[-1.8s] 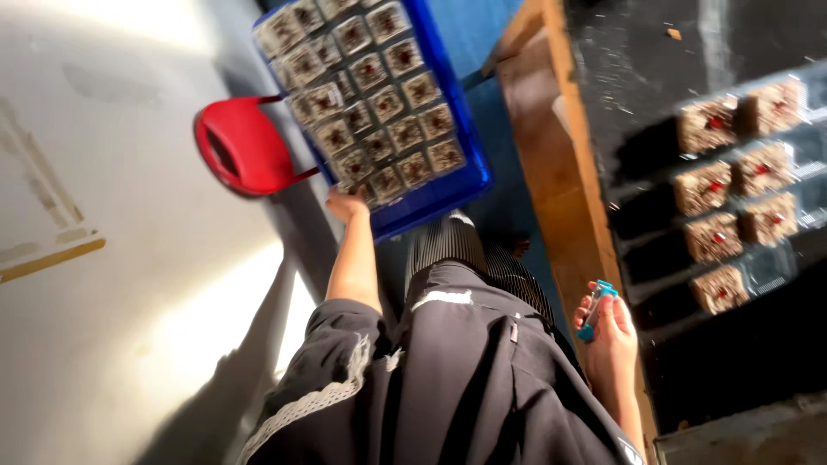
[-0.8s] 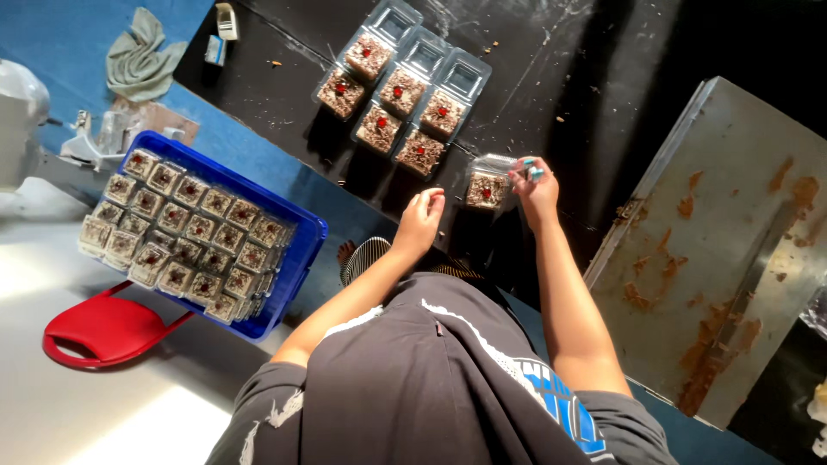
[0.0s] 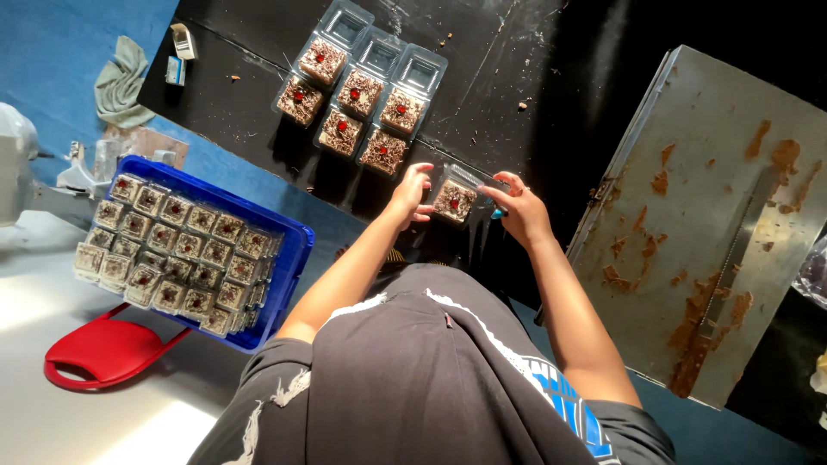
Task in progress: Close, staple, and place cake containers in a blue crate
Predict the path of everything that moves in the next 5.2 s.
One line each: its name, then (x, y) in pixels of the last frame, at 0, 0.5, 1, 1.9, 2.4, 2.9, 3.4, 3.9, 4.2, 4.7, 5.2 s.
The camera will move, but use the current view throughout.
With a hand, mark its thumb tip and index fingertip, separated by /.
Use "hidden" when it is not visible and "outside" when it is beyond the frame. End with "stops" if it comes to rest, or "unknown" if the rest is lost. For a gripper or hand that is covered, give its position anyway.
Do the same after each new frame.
small turquoise stapler: (500, 209) (511, 206) (499, 222) (518, 220) (518, 220) (511, 232) (489, 233) (321, 232) (227, 242) (259, 234) (246, 242)
clear clamshell cake container: (455, 199) (459, 201) (466, 198) (495, 159) (510, 167) (514, 189) (485, 182) (244, 225) (152, 234) (107, 229) (108, 228)
left hand: (431, 171)/(433, 167) (447, 198)/(443, 175) (451, 214)/(437, 188) (492, 190)/(480, 154) (506, 197)/(493, 156) (509, 215)/(496, 173) (481, 211)/(469, 173) (255, 243)/(243, 233) (157, 242)/(156, 245) (117, 231)/(112, 237) (123, 236)/(135, 240)
right hand: (507, 210)/(483, 193) (516, 207)/(506, 191) (474, 223)/(480, 223) (515, 212)/(506, 192) (520, 212)/(505, 199) (510, 213)/(510, 213) (488, 217)/(484, 213) (314, 221)/(314, 215) (214, 233)/(224, 228) (253, 235)/(263, 233) (239, 238)/(253, 237)

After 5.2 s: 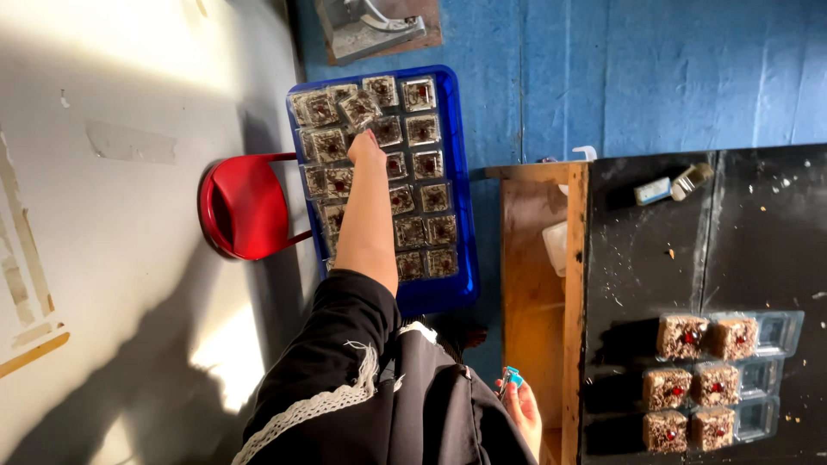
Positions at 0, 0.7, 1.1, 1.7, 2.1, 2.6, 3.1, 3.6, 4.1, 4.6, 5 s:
small turquoise stapler: (509, 382) outside outside outside outside outside outside outside outside outside outside
clear clamshell cake container: (360, 108) (379, 99) stops
clear clamshell cake container: (715, 428) (715, 428) (718, 429) (721, 438) outside outside outside outside outside outside outside
clear clamshell cake container: (665, 431) (665, 431) (665, 431) (665, 431) outside stops
left hand: (366, 135)/(363, 141) (607, 457)/(616, 454) outside outside outside outside outside outside outside outside outside
right hand: (516, 383)/(511, 375) outside (721, 455)/(718, 455) (716, 461)/(714, 460) outside outside outside outside outside outside outside

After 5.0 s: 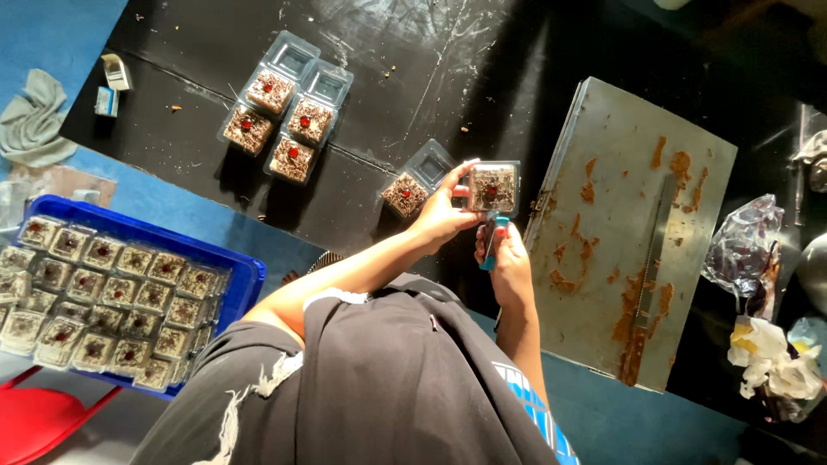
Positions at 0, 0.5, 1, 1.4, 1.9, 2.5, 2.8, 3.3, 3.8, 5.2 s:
small turquoise stapler: (494, 242) (492, 247) (483, 253) (484, 256) (463, 256) (266, 250) (175, 272) (174, 281) (205, 266) (450, 202)
clear clamshell cake container: (492, 189) (494, 198) (491, 211) (491, 216) (463, 199) (192, 250) (68, 280) (53, 289) stops
left hand: (485, 215)/(472, 162) (485, 226)/(477, 170) (480, 236)/(481, 182) (481, 238)/(483, 188) (456, 224)/(446, 185) (211, 275)/(192, 261) (93, 291)/(82, 294) (78, 297)/(84, 296) (87, 297)/(84, 295) (396, 221)/(388, 198)
right hand: (504, 228)/(486, 228) (501, 229)/(486, 230) (490, 226)/(485, 230) (489, 230)/(488, 237) (480, 232)/(468, 235) (260, 223)/(265, 229) (159, 248)/(170, 253) (160, 260)/(174, 269) (192, 259)/(201, 256) (431, 202)/(430, 195)

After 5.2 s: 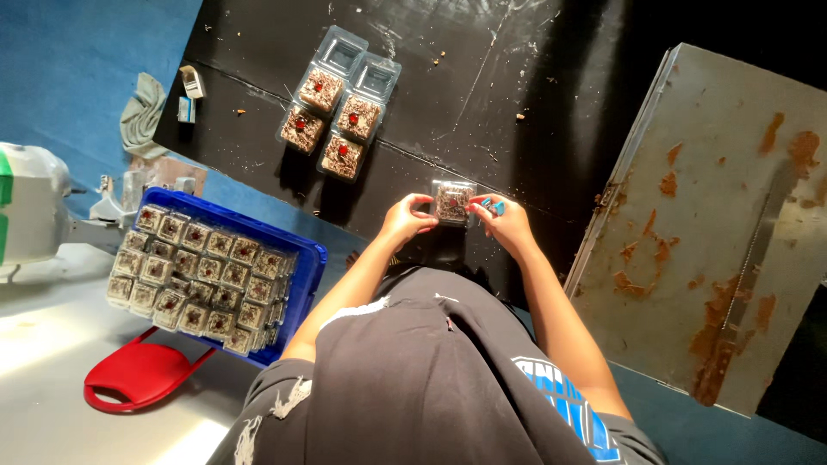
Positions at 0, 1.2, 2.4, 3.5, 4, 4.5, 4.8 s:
small turquoise stapler: (492, 207) (500, 239) (494, 235) (282, 283) (280, 288) (306, 283) (346, 285)
clear clamshell cake container: (452, 201) (500, 198) (495, 197) (168, 277) (178, 276) stops
left hand: (438, 224)/(430, 198) (491, 218)/(477, 210) (487, 224)/(475, 209) (181, 288)/(175, 291) (194, 289)/(197, 286) (139, 257)/(146, 255) (234, 175)/(240, 171)
right hand: (471, 208)/(471, 200) (503, 226)/(491, 228) (493, 224)/(486, 229) (274, 273)/(282, 280) (276, 280)/(283, 290) (291, 280)/(302, 278) (327, 275)/(331, 274)

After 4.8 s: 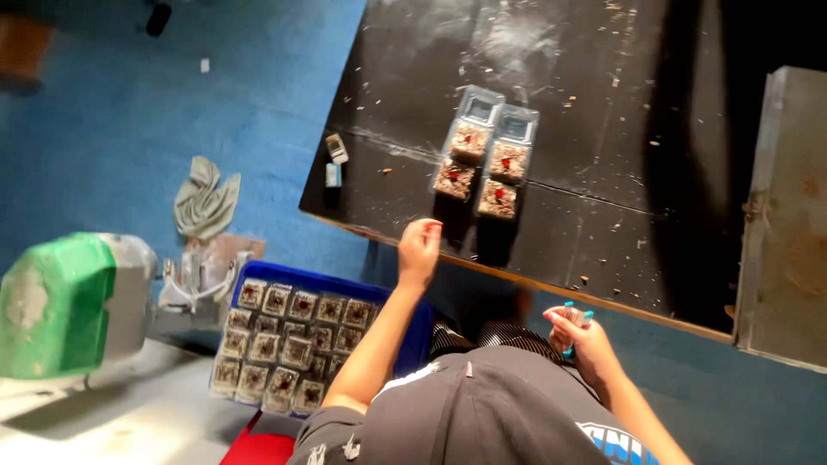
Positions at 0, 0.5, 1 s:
small turquoise stapler: (575, 324) (684, 298) (726, 236)
clear clamshell cake container: (498, 199) (498, 198) (572, 232)
clear clamshell cake container: (508, 160) (508, 160) (579, 192)
left hand: (430, 229)/(432, 225) (486, 220)/(479, 200) (558, 249)/(550, 228)
right hand: (550, 316)/(548, 316) (661, 287)/(654, 286) (708, 232)/(703, 234)

